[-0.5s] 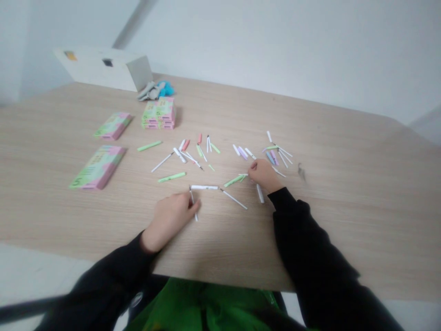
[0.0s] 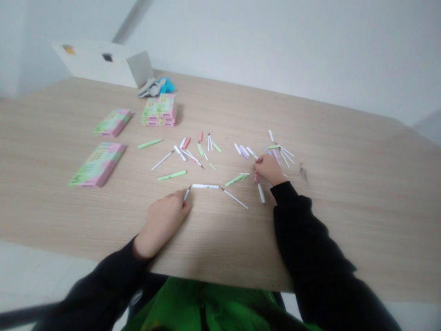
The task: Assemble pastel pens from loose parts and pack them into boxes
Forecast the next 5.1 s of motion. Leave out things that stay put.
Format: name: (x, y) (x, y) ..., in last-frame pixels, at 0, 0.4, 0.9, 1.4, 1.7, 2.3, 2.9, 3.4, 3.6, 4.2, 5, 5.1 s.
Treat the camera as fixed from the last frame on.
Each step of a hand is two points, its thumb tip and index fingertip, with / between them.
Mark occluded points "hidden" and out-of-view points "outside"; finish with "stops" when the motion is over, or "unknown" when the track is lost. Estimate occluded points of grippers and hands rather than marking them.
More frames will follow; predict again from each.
white pen refill: (186, 196) (184, 188) (221, 183) (223, 189) (222, 189) (222, 190) (222, 191) (223, 193) (223, 192) (258, 185) hidden hidden
green pen barrel: (172, 175) (172, 175) (172, 175) (172, 175) (172, 175) (172, 175) (172, 175) (172, 175) (172, 175) (172, 175) (201, 175) (210, 175)
left hand: (186, 201)/(182, 205) (183, 196)/(181, 200) (220, 187)/(217, 199) (220, 193)/(218, 204) (220, 193)/(218, 204) (220, 194)/(218, 204) (220, 196)/(217, 207) (221, 196)/(220, 206) (222, 196)/(224, 204) (175, 177)/(169, 172) (206, 173)/(210, 177) (212, 173)/(216, 173)
right hand: (258, 166)/(256, 163) (257, 161)/(254, 163) (249, 158)/(247, 165) (240, 170)/(239, 174) (236, 173)/(237, 178) (234, 176)/(235, 182) (231, 184)/(232, 188) (229, 185)/(232, 187) (231, 181)/(231, 185) (258, 169)/(258, 172) (239, 185)/(238, 190) (239, 185)/(237, 190)

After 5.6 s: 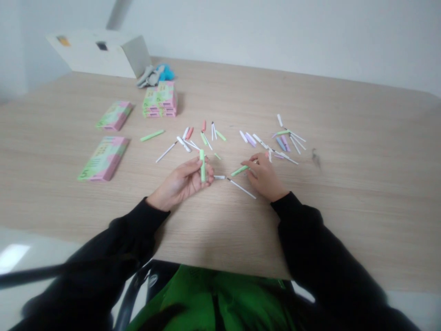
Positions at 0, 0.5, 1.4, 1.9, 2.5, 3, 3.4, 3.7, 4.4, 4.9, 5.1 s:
green pen barrel: (203, 166) (204, 170) (203, 173) (199, 169) (205, 177) (193, 170) (173, 157) (192, 159) (199, 159) (202, 161) (204, 162)
green pen barrel: (240, 170) (236, 165) (205, 177) (202, 176) (206, 174) (181, 163) (168, 154) (190, 161) (201, 160) (205, 160) (205, 160)
small green pen plunger: hidden hidden (233, 176) (232, 176) (222, 185) (211, 171) (183, 152) (197, 155) (205, 156) (207, 158) (209, 159)
left hand: (205, 163)/(207, 163) (209, 165)/(216, 167) (215, 178)/(213, 183) (210, 177)/(205, 183) (222, 183)/(210, 194) (214, 175)/(201, 188) (181, 162)/(179, 168) (192, 162)/(195, 159) (198, 162)/(201, 157) (201, 162)/(205, 158) (202, 163)/(207, 159)
right hand: (249, 170)/(240, 166) (246, 164)/(239, 165) (248, 170)/(235, 166) (237, 175)/(233, 179) (226, 182)/(222, 184) (225, 172)/(221, 166) unknown

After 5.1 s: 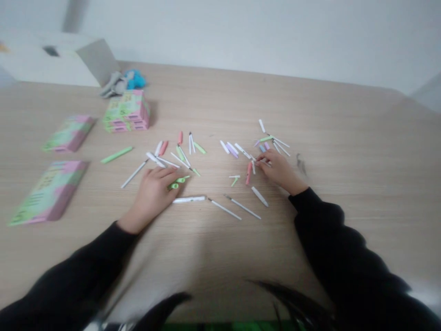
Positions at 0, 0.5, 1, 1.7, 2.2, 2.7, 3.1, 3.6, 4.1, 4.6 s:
green pen barrel: (181, 181) (175, 189) (177, 200) (178, 203) (174, 200) (175, 212) (183, 218) (186, 220) (184, 224) (183, 219)
green pen barrel: (174, 186) (182, 186) (185, 197) (186, 202) (181, 202) (180, 213) (191, 220) (193, 222) (190, 230) (188, 224)
small green pen plunger: (187, 177) (190, 188) (193, 203) (193, 209) (195, 207) (197, 205) (199, 203) (192, 206) (186, 212) hidden
left hand: (179, 182)/(186, 176) (188, 189)/(191, 192) (194, 204)/(184, 214) (196, 207)/(186, 217) (194, 211)/(182, 219) (193, 204)/(193, 219) (198, 209)/(203, 214) (204, 213)/(209, 221) (202, 211)/(205, 223) (199, 209)/(200, 219)
right hand: (259, 162)/(257, 163) (220, 189)/(213, 191) (209, 196)/(201, 201) (205, 204)/(195, 209) (198, 211)/(182, 210) (197, 208)/(192, 208) (203, 190)/(213, 184) (196, 194)/(208, 188) (185, 201)/(200, 195) (188, 203)/(187, 199)

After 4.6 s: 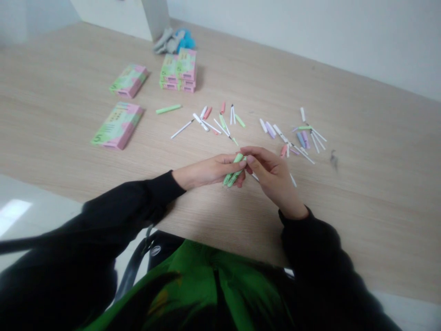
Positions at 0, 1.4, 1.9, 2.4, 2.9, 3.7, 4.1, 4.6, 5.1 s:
white pen refill: (256, 179) (259, 172) (276, 153) (285, 150) (252, 168) (246, 175) stops
green pen barrel: (232, 170) (223, 155) (225, 163) (226, 158) (223, 155) (216, 148) (215, 147) (219, 154) (218, 153)
green pen barrel: (236, 176) (229, 156) (231, 165) (237, 162) (232, 157) (224, 148) (222, 149) (227, 155) (226, 154)
left hand: (252, 163)/(245, 175) (240, 149)/(237, 160) (243, 155)/(241, 166) (243, 168)/(238, 173) (240, 161)/(230, 173) (232, 150)/(222, 164) (232, 147)/(228, 159) (237, 155)/(231, 167) (237, 153)/(231, 165)
right hand: (244, 156)/(239, 155) (257, 174)/(260, 179) (285, 136)/(274, 156) (270, 155)/(264, 154) (252, 170)/(245, 163) (239, 140)/(234, 138) (244, 137)/(240, 139) (242, 132)/(240, 130) (239, 146)/(228, 143)

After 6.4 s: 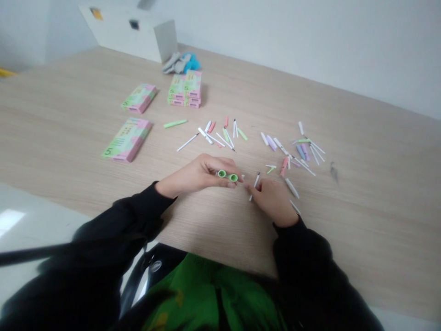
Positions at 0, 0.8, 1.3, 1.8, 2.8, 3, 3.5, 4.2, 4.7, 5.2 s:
white pen refill: (291, 203) (291, 203) (291, 203) (291, 203) (292, 190) (294, 189) (282, 167) (247, 164) (237, 165) (238, 168)
white pen refill: (254, 188) (271, 176) (276, 169) (246, 176) (255, 167) (254, 165) (254, 163) (248, 165) (256, 161) (309, 156)
green pen barrel: (221, 174) (225, 177) (226, 180) (227, 178) (229, 179) (229, 175) stops
green pen barrel: (233, 177) (236, 182) (236, 185) (235, 183) (238, 180) (239, 176) stops
left hand: (239, 188)/(243, 186) (240, 192)/(245, 189) (241, 195)/(243, 194) (241, 192)/(242, 192) (243, 187)/(238, 193) (243, 183)/(238, 190) stops
right hand: (249, 184)/(254, 194) (267, 174)/(271, 181) (263, 172)/(265, 177) (243, 182)/(242, 183) (285, 187)/(285, 192) (293, 182)/(291, 186) (284, 161)/(278, 161) (252, 156)/(247, 156) (275, 164)/(278, 153) (306, 143)/(296, 158)

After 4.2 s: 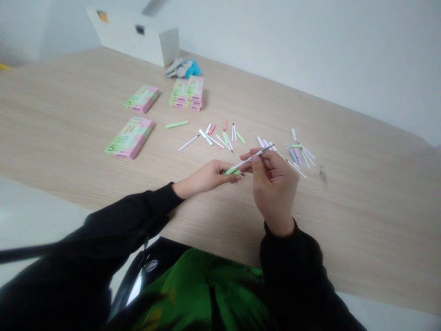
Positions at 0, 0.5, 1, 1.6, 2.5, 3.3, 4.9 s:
white pen refill: (249, 161) (238, 164) (238, 167) (237, 163) (234, 158) (235, 155) (249, 149)
white pen refill: (247, 165) (255, 161) (302, 156) (257, 173) stops
green pen barrel: (231, 171) (230, 169) (230, 172) (229, 171) (226, 167) (226, 165) (238, 159)
green pen barrel: (237, 173) (239, 170) (239, 173) (237, 173) (257, 179) (252, 176) (265, 181)
left hand: (243, 179)/(242, 182) (242, 178)/(245, 178) (242, 180)/(244, 181) (242, 178)/(241, 181) (239, 171)/(240, 174) (238, 169)/(229, 179) (249, 161)/(240, 172)
right hand: (252, 155)/(248, 155) (273, 162)/(275, 153) (299, 146)/(290, 158) (256, 165)/(256, 164) (261, 163)/(257, 166) (248, 172)/(246, 168) (396, 246)/(323, 213)

